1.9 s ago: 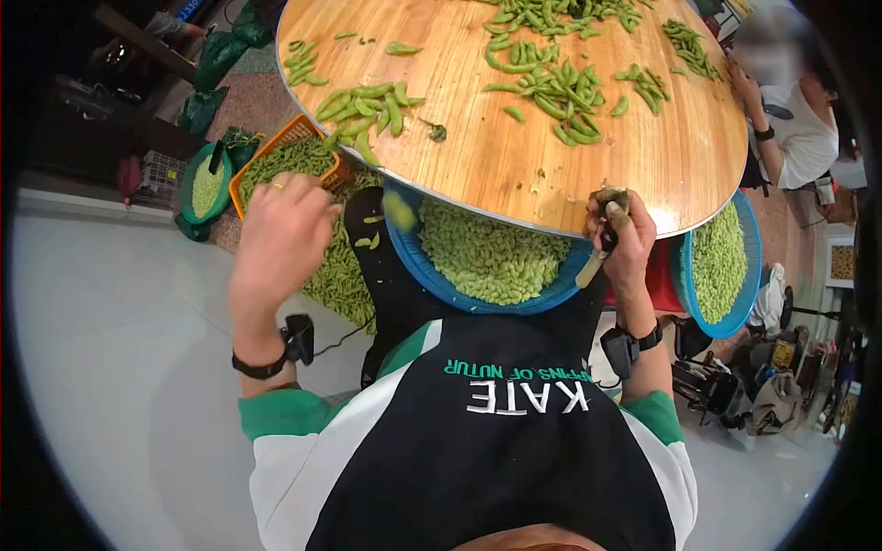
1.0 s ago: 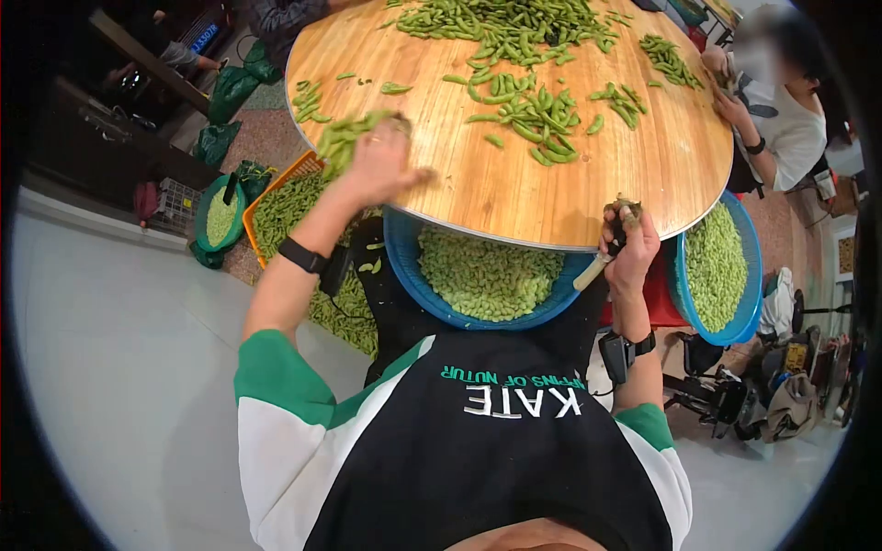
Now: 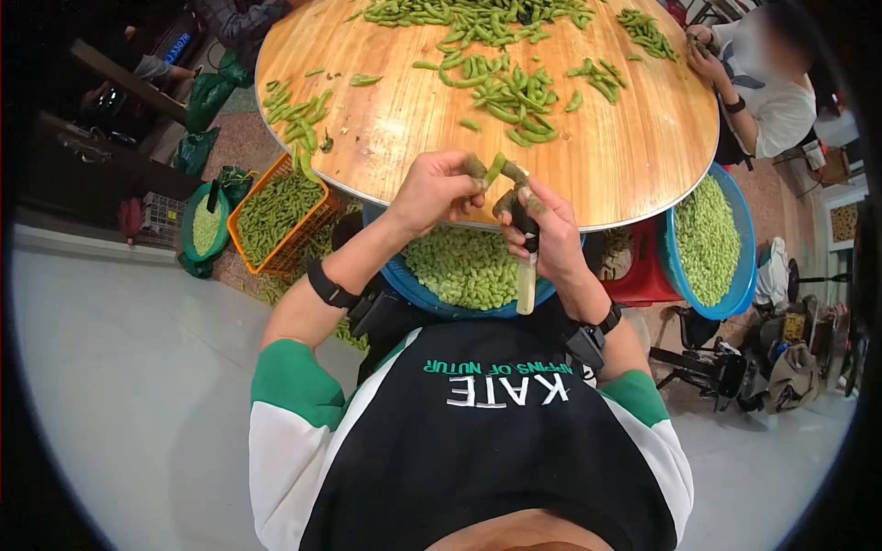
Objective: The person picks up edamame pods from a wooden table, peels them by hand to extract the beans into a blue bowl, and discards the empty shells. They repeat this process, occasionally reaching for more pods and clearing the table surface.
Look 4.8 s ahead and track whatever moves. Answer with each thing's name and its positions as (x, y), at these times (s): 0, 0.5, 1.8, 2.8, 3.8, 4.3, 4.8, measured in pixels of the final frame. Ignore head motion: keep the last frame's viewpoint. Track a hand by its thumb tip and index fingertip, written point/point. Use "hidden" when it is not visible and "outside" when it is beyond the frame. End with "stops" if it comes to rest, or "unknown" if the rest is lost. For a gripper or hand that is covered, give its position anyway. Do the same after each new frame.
small knife with cream handle: (528, 262) (522, 268) (530, 282) (529, 230) (541, 257) stops
green edamame pod: (495, 168) (501, 185) (509, 195) (507, 211) hidden hidden hidden
short green edamame pod: (470, 125) (470, 125) (470, 125) (470, 125) (499, 159) (515, 180) (512, 185)
left hand: (478, 183)/(483, 183) (483, 197)/(490, 197) (483, 211)/(484, 205) (492, 226)/(493, 221) (469, 121)/(465, 116) (507, 183)/(507, 181) (503, 188)/(502, 194)
right hand: (527, 192)/(505, 179) (524, 199)/(499, 189) (528, 201)/(503, 191) (513, 217)/(519, 189) (518, 234)/(512, 212) (532, 197)/(515, 182) (528, 205)/(512, 190)

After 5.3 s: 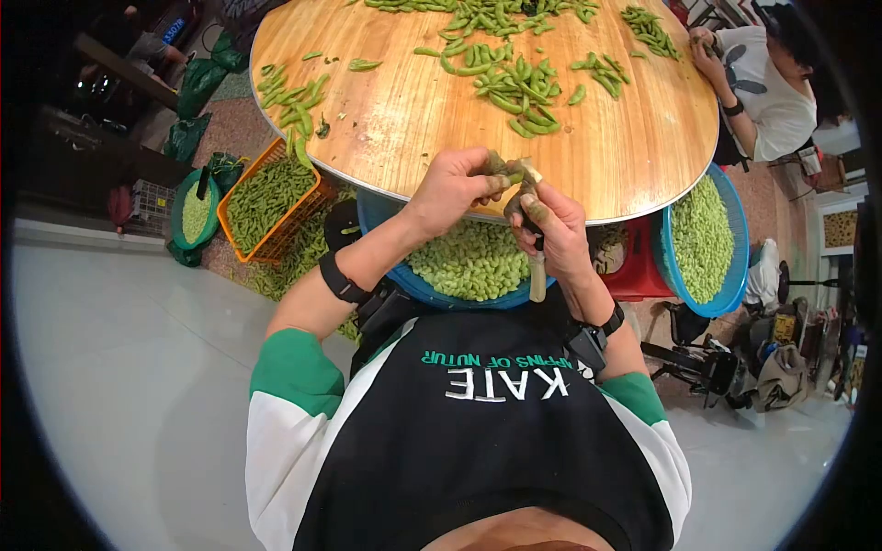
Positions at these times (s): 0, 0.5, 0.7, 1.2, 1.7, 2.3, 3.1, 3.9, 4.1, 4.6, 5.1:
small knife with cream handle: (536, 252) (540, 245) (540, 221) (530, 244) (543, 254) (526, 252) (533, 263) (538, 213) (544, 218) (544, 227) (531, 262)
short green edamame pod: (513, 178) (519, 190) (513, 194) (341, 155) stops
green edamame pod: hidden hidden hidden (483, 88) (473, 90) (509, 162) (517, 175) (518, 197) (511, 207) stops
left hand: (504, 179)/(501, 184) (510, 186)/(513, 190) (506, 188)/(506, 195) (440, 115)/(443, 104) (457, 97)/(464, 97) (488, 170)/(495, 170) (490, 188)/(494, 178) (508, 210)/(505, 208) (498, 213)/(493, 206) (480, 220)/(494, 204) (489, 217)/(492, 205)
right hand: (529, 198)/(510, 177) (517, 210)/(516, 178) (519, 204)/(518, 178) (501, 249)/(504, 227) (535, 199)/(522, 173) (525, 184)/(506, 180) (535, 187)/(519, 183) (524, 200)/(530, 178) (533, 208)/(536, 194) (520, 220)/(517, 212) (512, 206)/(507, 211)

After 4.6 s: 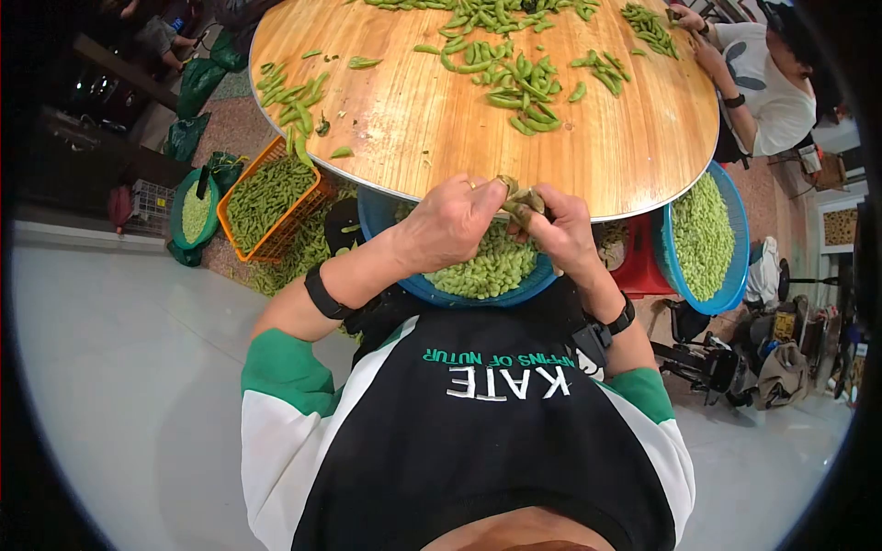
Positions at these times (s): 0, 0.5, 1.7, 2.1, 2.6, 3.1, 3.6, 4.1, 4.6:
small knife with cream handle: (546, 225) (533, 259) (561, 242) (546, 251) (544, 254) (548, 265) (544, 256) (548, 210) (547, 221)
long green edamame pod: hidden hidden hidden (531, 161) (531, 169) (524, 176) (527, 173) (525, 197) (517, 215)
left hand: (481, 217)/(495, 201) (490, 214)/(494, 202) (480, 102)/(481, 92) (520, 174)/(516, 169) (516, 178)/(515, 177) (515, 188)/(515, 172) (512, 180)/(516, 193) (508, 208)/(505, 204) (501, 223)/(505, 209)
right hand: (521, 217)/(519, 210) (513, 203)/(508, 208) (566, 184)/(547, 170) (547, 185)/(524, 162) (545, 189)/(523, 173) (551, 187)/(545, 196) (543, 193)/(528, 183) (534, 199)/(538, 174) (532, 214)/(538, 200)

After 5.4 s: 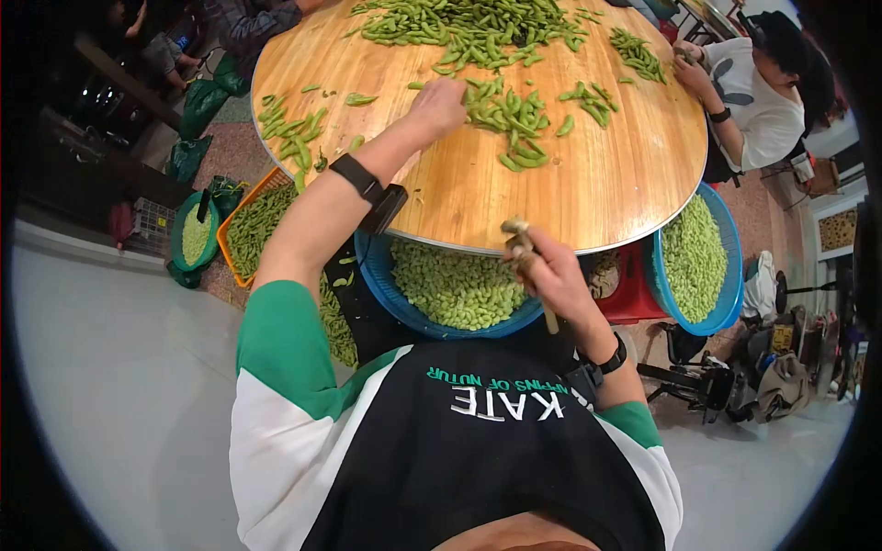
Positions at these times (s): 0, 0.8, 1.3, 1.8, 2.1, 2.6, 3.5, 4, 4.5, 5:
small knife with cream handle: (539, 289) (533, 282) (535, 295) (535, 293) (536, 283) (537, 245) (529, 265) (544, 268) (532, 279) (520, 277)
curved green edamame pod: hidden (521, 197) (516, 210) (516, 211) (516, 221) (515, 241) (479, 214) hidden hidden hidden
small green edamame pod: hidden (445, 99) (445, 99) (445, 99) (445, 99) (445, 99) (445, 99) (445, 99) (468, 137) (496, 187)
left hand: (458, 104)/(459, 99) (506, 199)/(507, 201) (496, 218)/(497, 209) (501, 215)/(505, 222) (501, 226)/(503, 237) (501, 260)/(500, 253) (464, 228)/(466, 234) (354, 107)/(355, 96) (437, 101)/(430, 94) (482, 191)/(484, 185)
right hand: (517, 256)/(508, 234) (536, 219)/(516, 216) (540, 223)/(531, 230) (538, 229)/(524, 232) (527, 234)/(517, 222) (521, 234)/(521, 214) (507, 262)/(514, 247) (520, 261)/(517, 242) (523, 237)/(511, 218) (520, 211)/(504, 195)

